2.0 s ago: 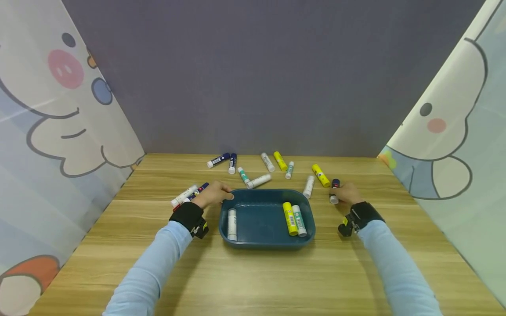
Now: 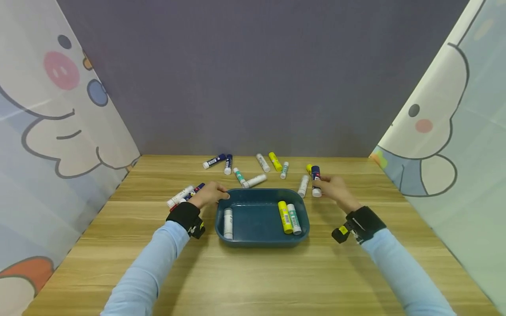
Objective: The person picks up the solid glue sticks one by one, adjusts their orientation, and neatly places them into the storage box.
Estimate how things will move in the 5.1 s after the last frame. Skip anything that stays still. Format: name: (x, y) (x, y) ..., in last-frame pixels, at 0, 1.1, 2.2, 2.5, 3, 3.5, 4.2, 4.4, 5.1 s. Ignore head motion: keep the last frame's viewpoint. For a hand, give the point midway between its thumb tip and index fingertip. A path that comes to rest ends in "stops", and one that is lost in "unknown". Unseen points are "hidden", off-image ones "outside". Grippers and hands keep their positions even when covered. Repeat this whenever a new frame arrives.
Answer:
navy blue glue stick: (315, 181) (290, 200) (280, 217) (279, 218) (276, 221) (275, 221) (264, 221) stops
right hand: (318, 182) (291, 201) (278, 217) (276, 217) (273, 217) (273, 219) (277, 195) (289, 183) (312, 185)

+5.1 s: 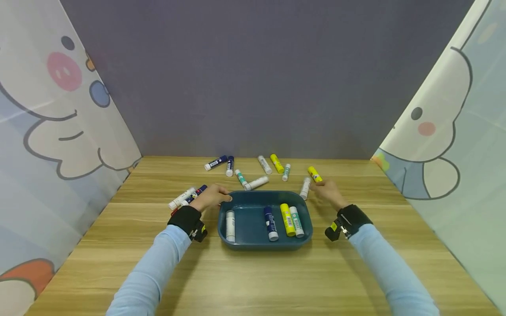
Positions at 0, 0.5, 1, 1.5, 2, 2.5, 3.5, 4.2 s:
white glue stick: (305, 188) (305, 187) (306, 189) (307, 194) (309, 194) (310, 191) (288, 205) (277, 217)
right hand: (315, 188) (308, 191) (307, 196) (308, 200) (310, 200) (310, 197) (288, 211) (277, 228)

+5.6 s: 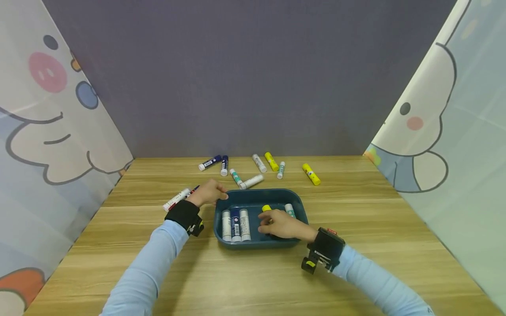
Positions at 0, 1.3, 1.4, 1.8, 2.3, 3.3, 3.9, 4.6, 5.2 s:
yellow glue stick: (311, 174) (311, 174) (311, 174) (311, 174) (310, 173) (310, 176) (308, 174) (297, 176) (279, 206)
right hand: (257, 227) (305, 173) (310, 173) (318, 173) (312, 175) (314, 181) (311, 178) (302, 181) (283, 211)

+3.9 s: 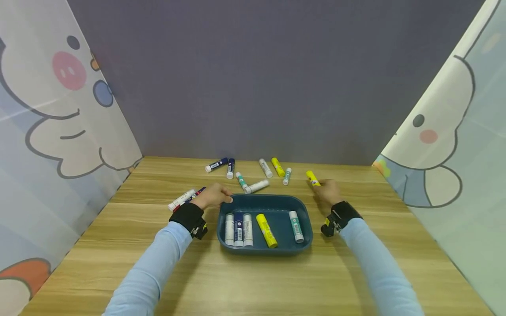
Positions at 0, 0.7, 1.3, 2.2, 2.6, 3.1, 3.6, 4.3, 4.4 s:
yellow glue stick: (315, 182) (303, 183) (283, 213) (277, 227) (275, 229) (266, 231) stops
right hand: (317, 186) (307, 189) (287, 218) (277, 233) (274, 235) (267, 237) (268, 233) (287, 189) (293, 184)

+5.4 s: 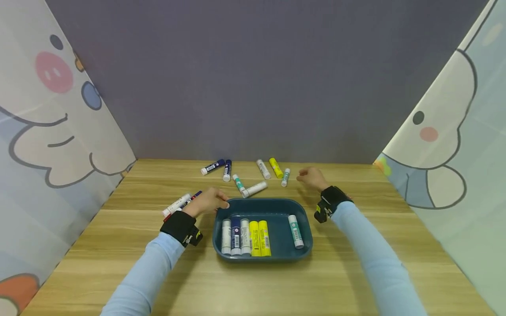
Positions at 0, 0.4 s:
right hand: (300, 176) (289, 178)

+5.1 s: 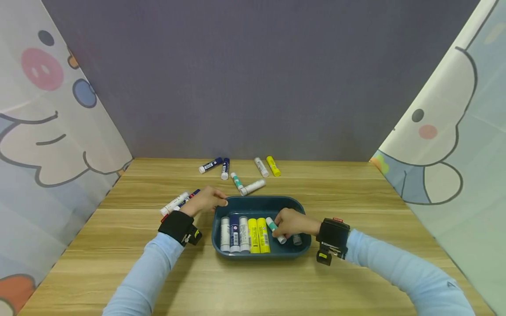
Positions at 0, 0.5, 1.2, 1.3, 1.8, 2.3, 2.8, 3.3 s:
right hand: (272, 238) (271, 235) (271, 234) (271, 232) (278, 205) (294, 174) (293, 162) (283, 163)

